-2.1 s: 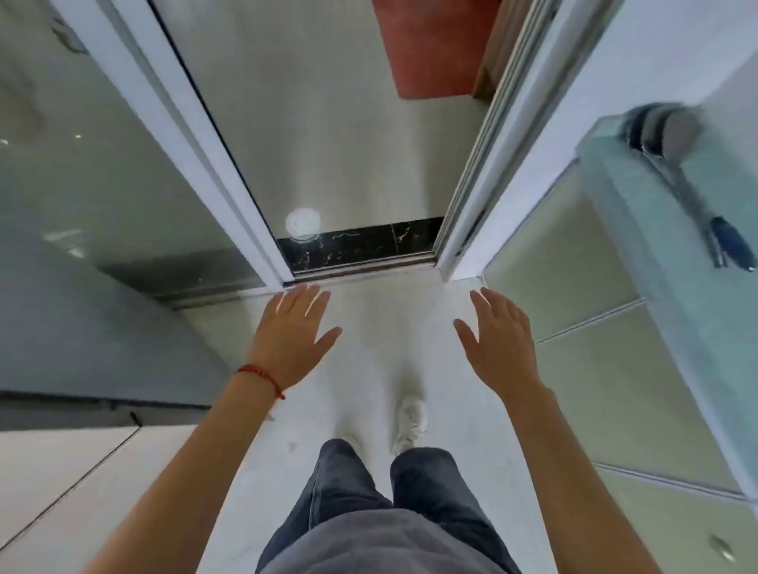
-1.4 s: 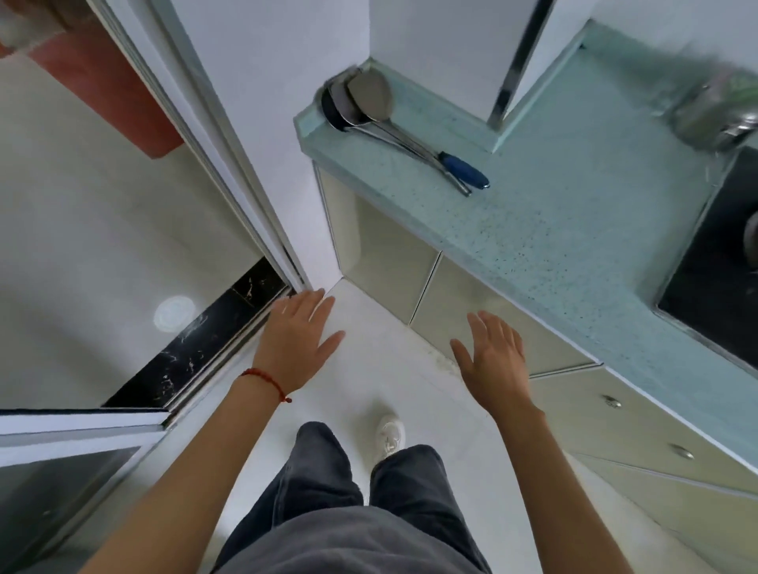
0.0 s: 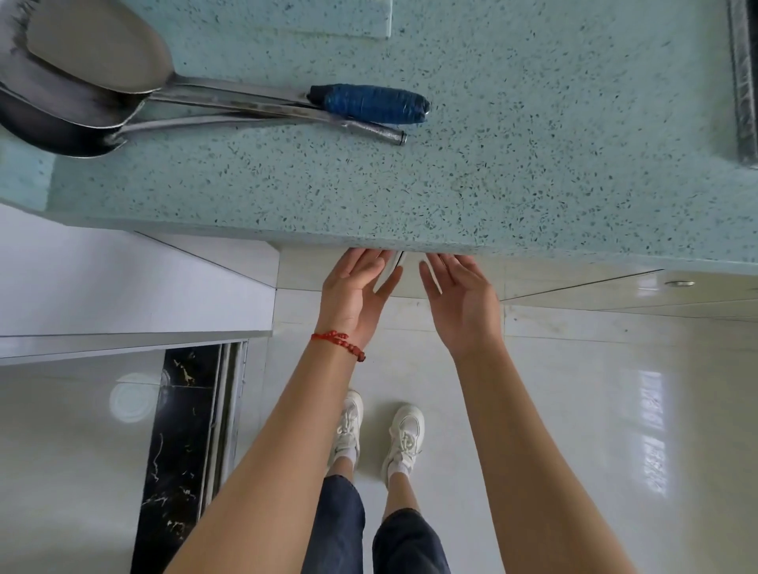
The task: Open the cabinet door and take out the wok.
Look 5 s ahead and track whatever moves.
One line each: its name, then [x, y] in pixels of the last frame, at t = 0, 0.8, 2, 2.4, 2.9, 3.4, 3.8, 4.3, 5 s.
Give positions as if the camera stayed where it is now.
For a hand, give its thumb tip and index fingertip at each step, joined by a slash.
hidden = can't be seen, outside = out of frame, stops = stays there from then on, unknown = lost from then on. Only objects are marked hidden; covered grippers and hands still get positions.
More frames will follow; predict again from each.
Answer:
black wok with long handle: hidden [465, 270] [465, 270] [465, 270] [465, 270] [465, 270] [465, 270] [447, 245] [442, 258]
pale green cabinet door: [326, 267] [244, 281] [221, 310] [182, 329] stops
pale green cabinet door: [512, 275] [527, 320] [555, 340] [524, 345] stops
left hand: [386, 261]/[381, 233] [333, 382]/[329, 393] [155, 530]/[140, 524] [298, 560]/[281, 504] [374, 433]/[356, 399] [391, 311]/[380, 292] [398, 291]/[391, 276] [415, 282]/[408, 268] [433, 280]/[430, 271]
right hand: [441, 265]/[450, 254] [477, 401]/[485, 419] [617, 572]/[630, 546] outside/[510, 521] [505, 443]/[520, 406] [464, 323]/[475, 310] [457, 285]/[468, 275] [456, 265]/[464, 260] [435, 289]/[436, 293]

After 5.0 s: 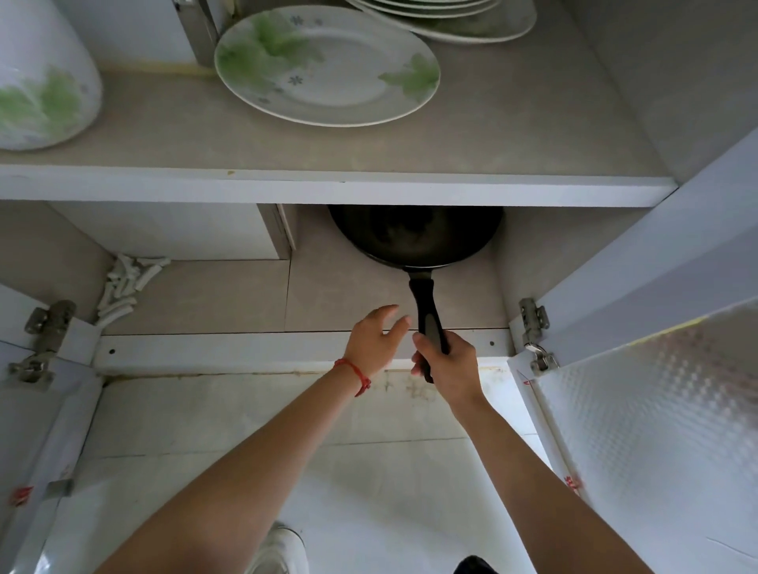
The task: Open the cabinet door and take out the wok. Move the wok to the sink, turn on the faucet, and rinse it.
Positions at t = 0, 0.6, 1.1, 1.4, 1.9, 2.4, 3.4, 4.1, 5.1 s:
black wok with long handle: [417, 234] [414, 248] [407, 271] [399, 277] hidden hidden hidden hidden hidden
left hand: [407, 318]/[400, 307] [433, 332]/[435, 335] [427, 386]/[432, 386] [421, 448]/[430, 454] unknown
right hand: [415, 336]/[419, 347] [414, 362]/[417, 365] [406, 425]/[412, 428] [393, 520]/[403, 528] unknown

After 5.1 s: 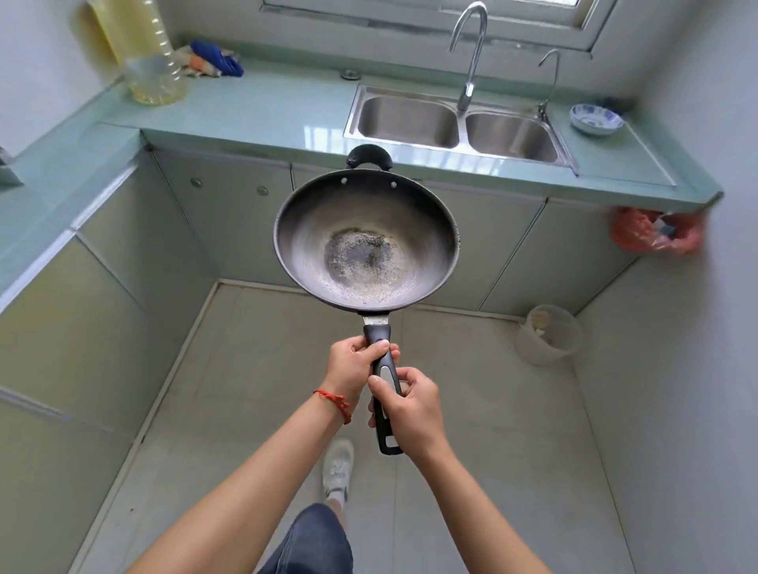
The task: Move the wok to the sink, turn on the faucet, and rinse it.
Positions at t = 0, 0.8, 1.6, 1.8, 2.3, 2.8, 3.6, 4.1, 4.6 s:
black wok with long handle: [367, 241] [416, 113] [423, 87] [421, 90] [415, 94] [412, 100] [423, 102] stops
left hand: [387, 351]/[392, 352] [421, 180]/[425, 177] [428, 129]/[430, 131] [425, 127]/[428, 129] [419, 128]/[421, 132] [421, 122]/[415, 133] [419, 119]/[417, 132] stops
right hand: [372, 385]/[381, 390] [412, 183]/[418, 186] [422, 124]/[425, 124] [418, 119]/[419, 124] [412, 115]/[416, 121] [412, 122]/[417, 127] [465, 98]/[465, 107] [466, 102]/[466, 103] [479, 101]/[479, 95]

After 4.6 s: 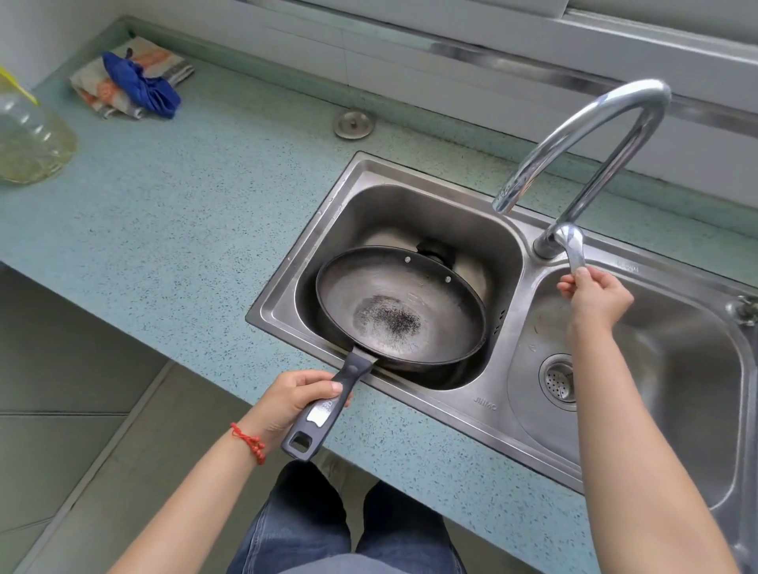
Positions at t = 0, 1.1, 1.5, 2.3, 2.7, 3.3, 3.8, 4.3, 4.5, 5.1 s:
black wok with long handle: [402, 307] [376, 309] [362, 309] [367, 302] [366, 286] [352, 261] [342, 252] [337, 254] [350, 258] [360, 293]
left hand: [343, 393]/[349, 394] [350, 388]/[346, 397] [360, 383]/[355, 400] [366, 415]/[370, 422] [378, 416]/[378, 420] [382, 416]/[373, 422] [365, 401]/[364, 407] [376, 404]/[372, 410] [369, 398]/[361, 404] [370, 404]/[354, 412]
right hand: [580, 271]/[581, 268] [436, 338]/[424, 347] [314, 380]/[317, 399] [301, 456]/[312, 457] [306, 476]/[317, 478] [344, 473]/[344, 467] [315, 465]/[323, 456] [325, 472]/[325, 470] [327, 461]/[316, 461] [320, 465]/[307, 482]

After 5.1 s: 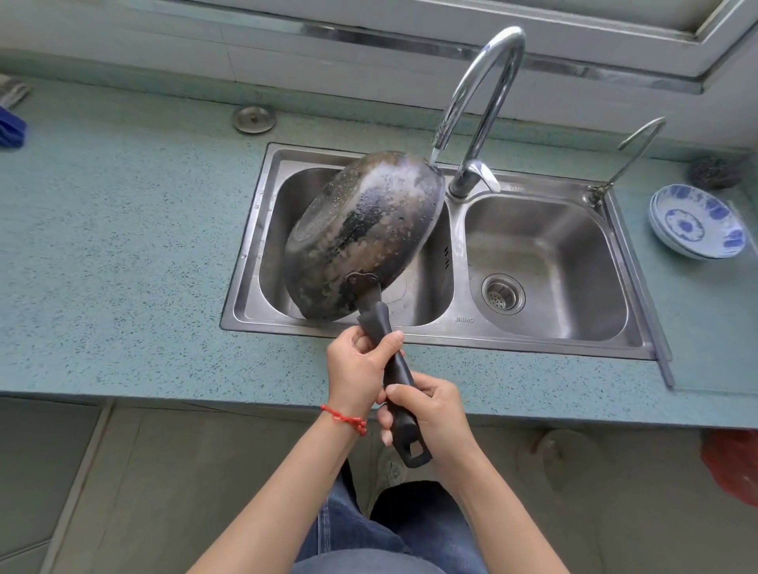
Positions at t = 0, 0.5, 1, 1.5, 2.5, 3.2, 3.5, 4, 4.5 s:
black wok with long handle: [364, 234] [399, 235] [416, 242] [414, 242] [410, 237] [386, 230] [388, 229] [415, 235] [389, 229]
left hand: [399, 331]/[389, 341] [429, 335]/[424, 333] [441, 328]/[438, 331] [443, 324]/[439, 329] [439, 313]/[443, 322] [434, 305]/[433, 312] [432, 304]/[432, 311] [439, 306]/[448, 316] [438, 305]/[440, 315]
right hand: [383, 390]/[384, 401] [411, 387]/[408, 388] [421, 376]/[417, 373] [422, 368]/[418, 366] [419, 355]/[415, 357] [423, 345]/[409, 341] [421, 343]/[406, 338] [422, 353]/[420, 356] [425, 352]/[415, 356]

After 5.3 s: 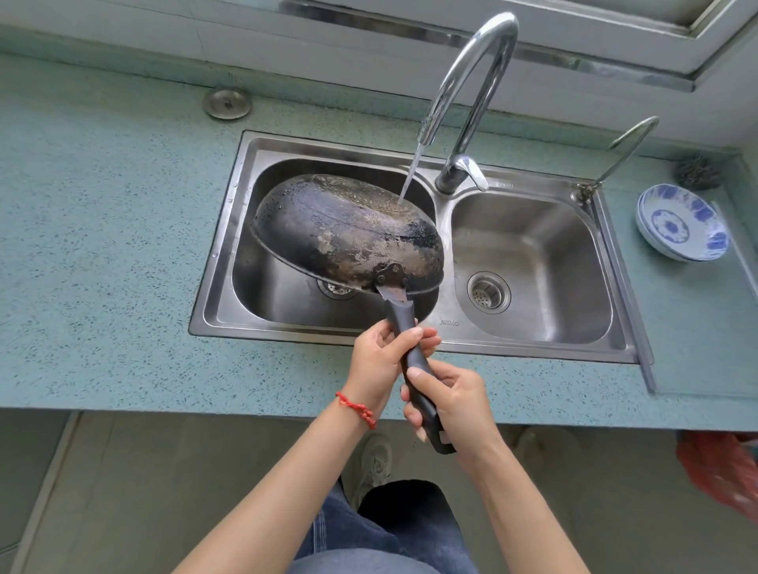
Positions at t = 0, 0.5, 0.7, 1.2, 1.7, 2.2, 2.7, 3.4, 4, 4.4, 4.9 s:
black wok with long handle: [349, 234] [353, 219] [348, 231] [347, 213] [331, 197] [333, 209] [346, 222] [365, 235] [355, 245] [346, 275] [347, 272]
left hand: [420, 329]/[423, 327] [419, 319]/[430, 319] [422, 322]/[430, 325] [427, 333]/[431, 341] [415, 326]/[410, 331] [404, 326]/[406, 330] [398, 329]/[398, 339] [397, 338]/[396, 348] [386, 343]/[385, 353] [376, 352]/[376, 362] [375, 327]/[363, 337]
right hand: [405, 370]/[400, 381] [423, 367]/[409, 370] [415, 374]/[410, 376] [415, 392]/[412, 397] [407, 388]/[410, 403] [396, 385]/[390, 399] [389, 381]/[380, 397] [383, 385]/[373, 407] [371, 391]/[360, 421] [361, 389]/[348, 428] [355, 353]/[355, 379]

